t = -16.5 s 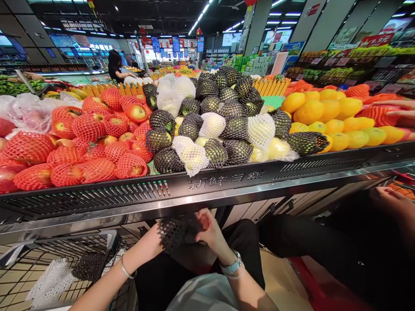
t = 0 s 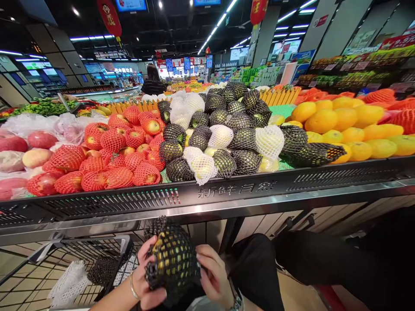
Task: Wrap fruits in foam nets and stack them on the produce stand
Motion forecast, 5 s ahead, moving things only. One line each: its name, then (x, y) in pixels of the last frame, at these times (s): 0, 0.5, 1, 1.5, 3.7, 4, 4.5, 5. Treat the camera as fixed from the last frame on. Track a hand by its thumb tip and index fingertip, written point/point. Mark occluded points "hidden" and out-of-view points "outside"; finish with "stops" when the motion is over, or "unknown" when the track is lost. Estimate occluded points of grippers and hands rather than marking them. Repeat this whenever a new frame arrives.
black foam net: (172, 262) (189, 258) (190, 176) (190, 125) (201, 112) stops
yellow-green melon: (171, 257) (190, 252) (190, 175) (190, 125) (201, 112) stops
white foam net: hidden hidden hidden hidden (214, 118) (288, 100) (292, 113) (301, 124)

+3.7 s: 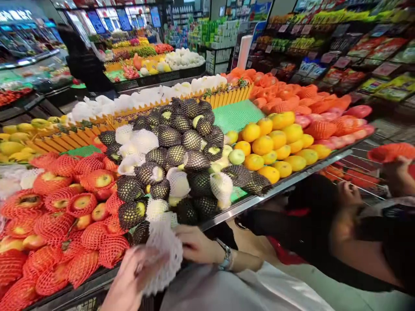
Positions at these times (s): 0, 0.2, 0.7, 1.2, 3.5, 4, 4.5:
white foam net: (162, 257) (221, 229) (231, 202) (240, 199) (208, 193) (214, 190) (222, 187)
small green fruit: (237, 156) (237, 156) (237, 156) (237, 156) (242, 152) (241, 170) (226, 181)
left hand: (147, 269)/(175, 254) (203, 227)/(226, 215) (215, 200)/(207, 185) (232, 199)/(240, 202) (205, 200)/(202, 184) unknown
right hand: (179, 248)/(173, 254) (235, 204)/(231, 208) (242, 200)/(240, 204) (249, 209)/(240, 187) (240, 158)/(238, 146) (246, 183)/(240, 160) (249, 178)/(235, 171)

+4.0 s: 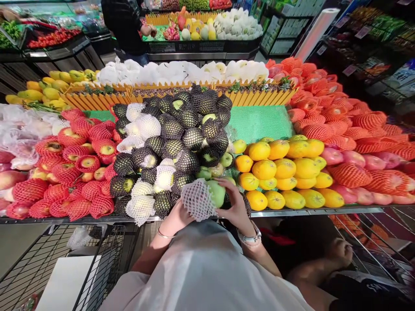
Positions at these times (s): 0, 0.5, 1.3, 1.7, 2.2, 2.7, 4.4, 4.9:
white foam net: (189, 197) (194, 199) (198, 194) (195, 199) (168, 168) (167, 169) (161, 175) (161, 175)
small green fruit: (215, 194) (199, 196) (201, 193) (198, 197) (170, 166) (168, 169) (161, 175) (161, 175)
right hand: (212, 208)/(218, 184) (215, 206)/(208, 192) (212, 195)/(204, 183) (205, 211)/(207, 183) (195, 177)/(187, 168) (184, 174)/(180, 158) (127, 215)/(119, 209) (117, 210)/(118, 207)

